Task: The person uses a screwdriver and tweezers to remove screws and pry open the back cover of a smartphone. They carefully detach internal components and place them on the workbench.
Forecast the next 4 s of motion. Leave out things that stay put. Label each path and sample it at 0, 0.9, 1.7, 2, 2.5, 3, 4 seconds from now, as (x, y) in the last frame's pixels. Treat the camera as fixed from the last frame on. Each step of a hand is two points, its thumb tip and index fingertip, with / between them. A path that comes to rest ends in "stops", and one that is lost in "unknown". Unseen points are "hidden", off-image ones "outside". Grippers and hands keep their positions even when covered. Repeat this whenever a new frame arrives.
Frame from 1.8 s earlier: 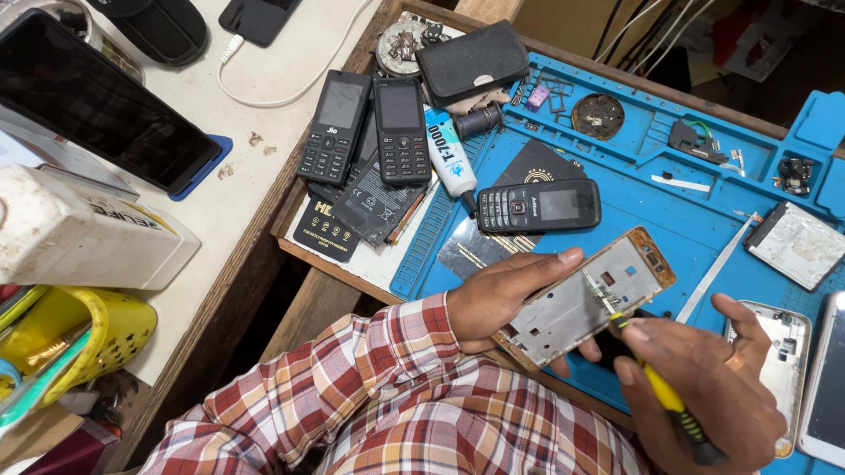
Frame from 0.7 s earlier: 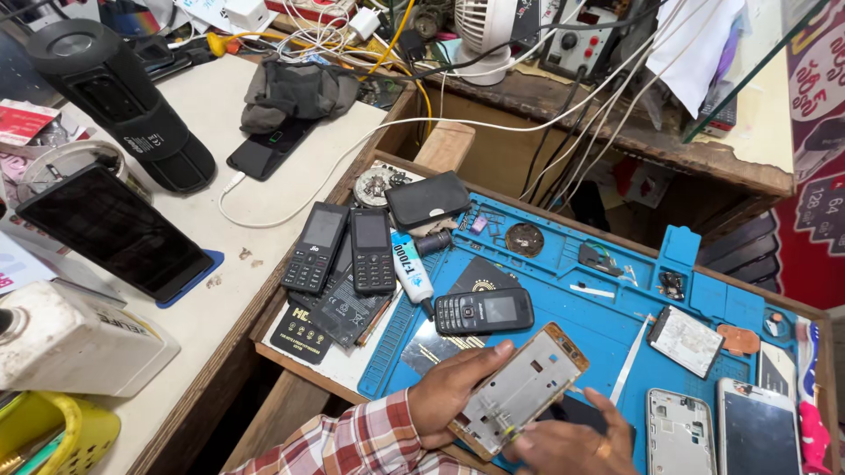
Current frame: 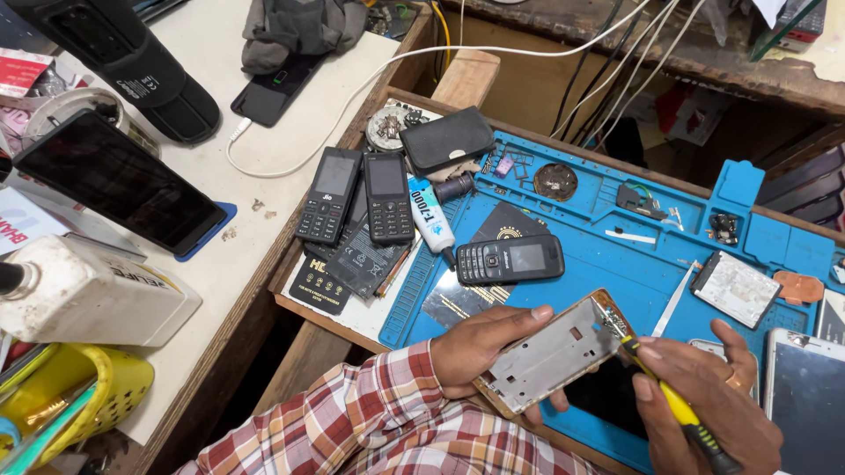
gold-edged smartphone frame: (554, 352) (558, 344) (524, 289) (512, 278) (506, 272) (507, 271) (539, 305)
yellow and black screwdriver: (676, 402) (590, 436) (697, 380) (625, 372) (545, 365) stops
metal tweezers: (675, 301) (675, 301) (675, 301) (675, 301) (675, 301) (649, 283) (663, 372)
left hand: (544, 303)/(579, 357) (539, 297)/(572, 343) (484, 239)/(552, 260) (468, 239)/(543, 247) (467, 245)/(531, 242) (466, 245)/(533, 244) (508, 262)/(567, 288)
right hand: (641, 373)/(646, 357) (562, 421)/(563, 404) (682, 359)/(676, 353) (602, 360)/(609, 341) (656, 354)/(647, 327) (660, 318)/(668, 298) (645, 372)/(640, 364)

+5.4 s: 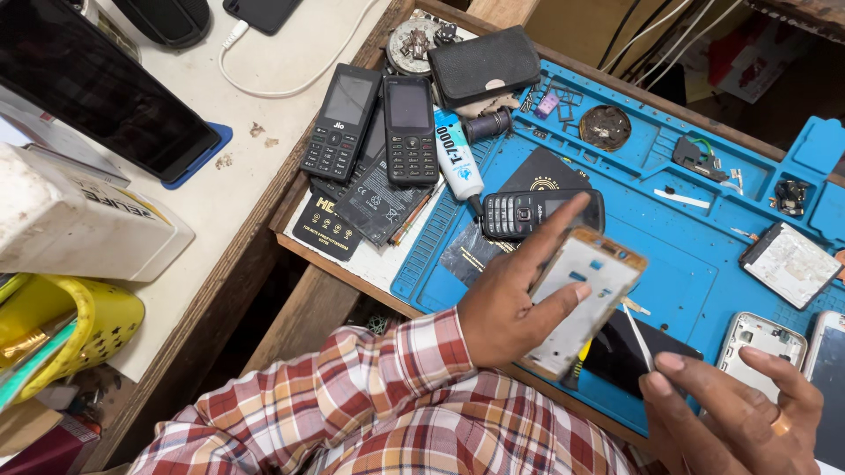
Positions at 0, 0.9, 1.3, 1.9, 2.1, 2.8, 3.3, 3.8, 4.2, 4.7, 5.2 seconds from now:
gold-edged smartphone frame: (578, 303) (563, 294) stops
metal tweezers: (650, 363) (621, 384) (690, 367) (737, 382) (707, 364) (685, 363) (703, 377) (629, 361) (654, 346) (722, 358) (687, 388)
black rounded Samsung keypad phone: (541, 214) (555, 181) stops
left hand: (580, 293)/(580, 204) (593, 306)/(596, 302) (594, 299)/(603, 294) (572, 265)/(580, 275) (603, 320)/(610, 289) (588, 287)/(585, 292) (601, 328)/(594, 299) (594, 305)/(595, 317) (560, 240)/(566, 261) (543, 214)/(540, 239) (602, 309)/(598, 308)
right hand: (653, 415)/(647, 386) (613, 388)/(604, 373) (660, 344)/(663, 339) (703, 351)/(704, 347) (684, 348)/(677, 350) (664, 342)/(648, 338) (673, 350)/(677, 350) (613, 374)/(625, 368) (651, 358)/(660, 357) (699, 337)/(692, 337) (651, 361)/(659, 360)

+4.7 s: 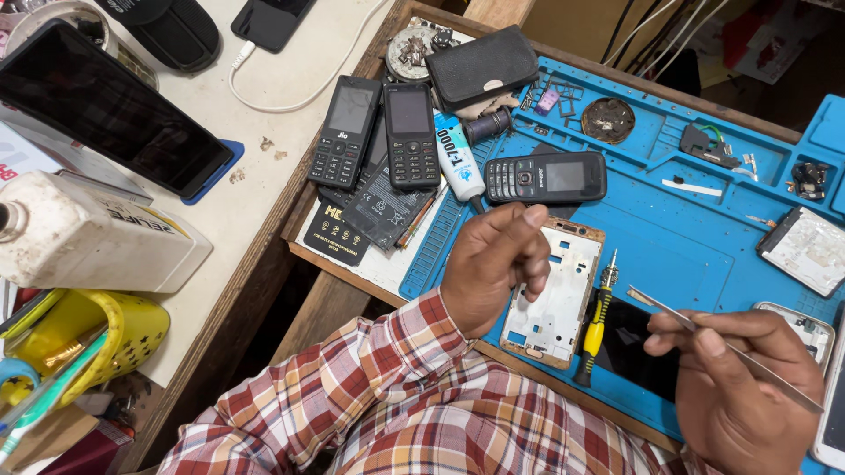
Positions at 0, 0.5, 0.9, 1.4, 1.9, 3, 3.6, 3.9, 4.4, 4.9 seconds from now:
gold-edged smartphone frame: (553, 293) (553, 293) (555, 298) (555, 325) (584, 298) (593, 285) (552, 289) (559, 312) (562, 333) (566, 311)
metal tweezers: (726, 348) (690, 380) (611, 331) hidden hidden (627, 351) (722, 358) (716, 376) (654, 324) (660, 318)
left hand: (538, 211)/(537, 237) (600, 304)/(597, 303) (567, 258)/(570, 236) (558, 280)/(567, 253) (565, 222)/(577, 192) (523, 203)/(592, 192) (536, 205)/(603, 239) (559, 228)/(622, 255) (583, 262)/(643, 279) (575, 252)/(628, 251)
right hand: (706, 329)/(699, 329) (657, 355)/(664, 353) (600, 357)/(591, 340) (538, 397)/(553, 364) (578, 381)/(603, 340) (602, 381)/(603, 359) (692, 342)/(691, 301) (746, 367)/(676, 319) (654, 351)/(649, 330) (654, 329)/(650, 305)

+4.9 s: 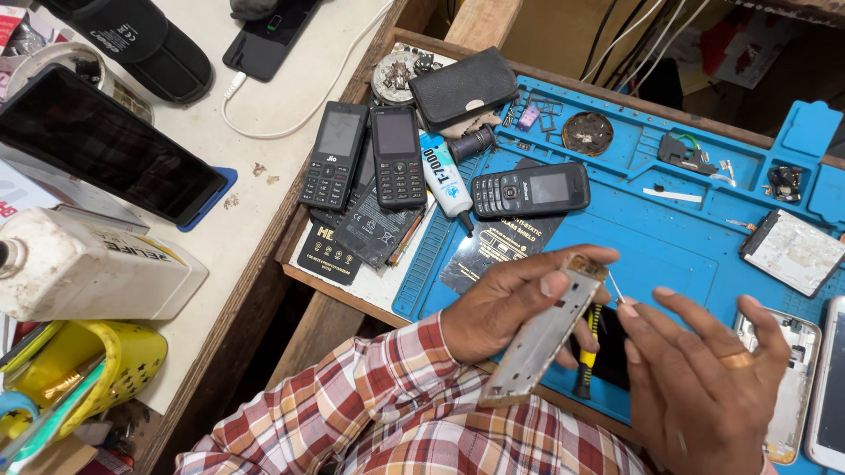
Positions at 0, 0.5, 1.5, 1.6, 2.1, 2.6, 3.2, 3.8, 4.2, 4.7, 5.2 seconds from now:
gold-edged smartphone frame: (544, 330) (544, 329) (552, 318) (552, 318) (548, 314) (546, 314) (545, 318) (539, 304) (539, 301) (519, 283) (518, 278)
metal tweezers: (640, 330) (662, 349) (677, 354) (679, 355) (675, 375) (682, 365) (694, 361) (674, 387) (666, 370) (690, 371) (623, 392)
left hand: (551, 270)/(606, 265) (550, 272)/(603, 251) (557, 269)/(603, 247) (558, 269)/(606, 247) (548, 258)/(594, 235) (546, 257)/(596, 239) (548, 257)/(602, 245) (528, 238)/(579, 221) (528, 233)/(581, 218) (495, 210)/(554, 196) (496, 214)/(546, 191)
right hand: (636, 341)/(630, 317) (643, 330)/(632, 299) (642, 322)/(643, 304) (641, 318)/(645, 301) (628, 330)/(626, 321) (632, 327)/(629, 317) (645, 325)/(647, 316) (608, 345)/(602, 331) (616, 341)/(610, 327) (632, 337)/(625, 332) (579, 364)/(579, 347)

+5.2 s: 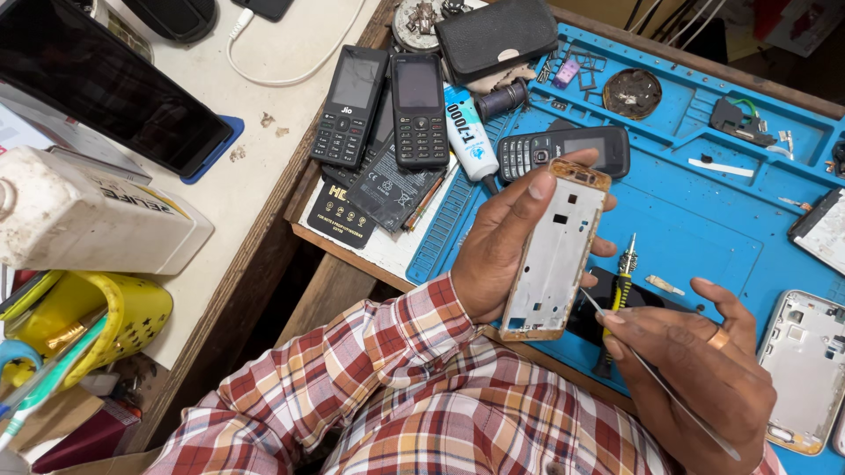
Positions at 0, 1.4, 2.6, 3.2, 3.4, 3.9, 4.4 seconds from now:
gold-edged smartphone frame: (554, 251) (557, 257) (544, 227) (564, 248) (566, 253) (574, 279) (569, 272)
metal tweezers: (660, 377) (657, 382) (648, 386) (598, 390) (592, 386) (622, 391) (587, 401)
left hand: (538, 179)/(592, 156) (545, 190)/(596, 161) (504, 154)/(565, 132) (532, 170)/(595, 166) (543, 175)/(609, 174) (572, 199)/(632, 224) (566, 191)/(625, 213)
right hand: (612, 344)/(615, 327) (605, 344)/(609, 328) (594, 353)/(591, 337) (551, 367)/(544, 345) (546, 364)/(536, 339) (565, 358)/(564, 337) (542, 380)/(529, 342)

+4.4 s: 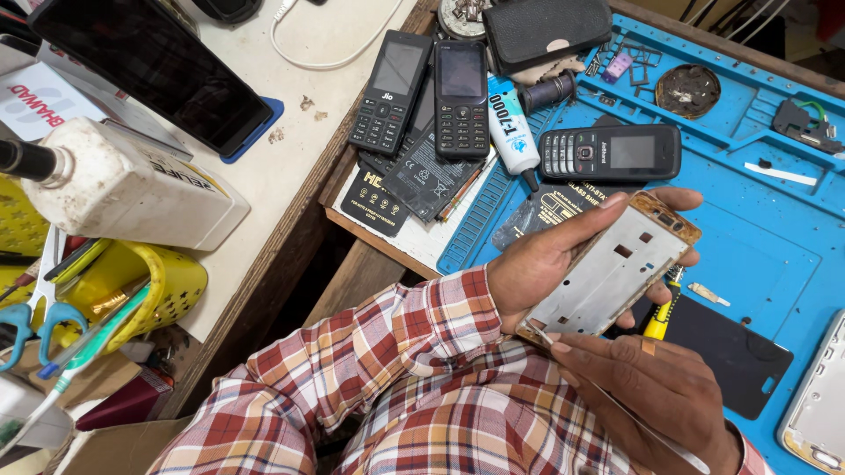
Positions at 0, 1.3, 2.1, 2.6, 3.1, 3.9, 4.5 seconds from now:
gold-edged smartphone frame: (609, 272) (615, 298) (617, 311) (617, 293) (615, 278) (610, 270) (614, 306)
metal tweezers: (621, 404) (679, 391) (762, 383) (754, 378) (793, 367) (770, 375) (739, 359)
left hand: (611, 188)/(673, 214) (634, 224)/(693, 259) (649, 239)/(715, 278) (640, 219)/(707, 247) (622, 200)/(686, 215) (606, 183)/(678, 194) (648, 229)/(710, 264)
right hand: (573, 380)/(563, 340) (626, 342)/(631, 325) (707, 324)/(723, 309) (718, 316)/(728, 301) (732, 302)/(739, 288) (708, 322)/(725, 304) (697, 314)/(713, 297)

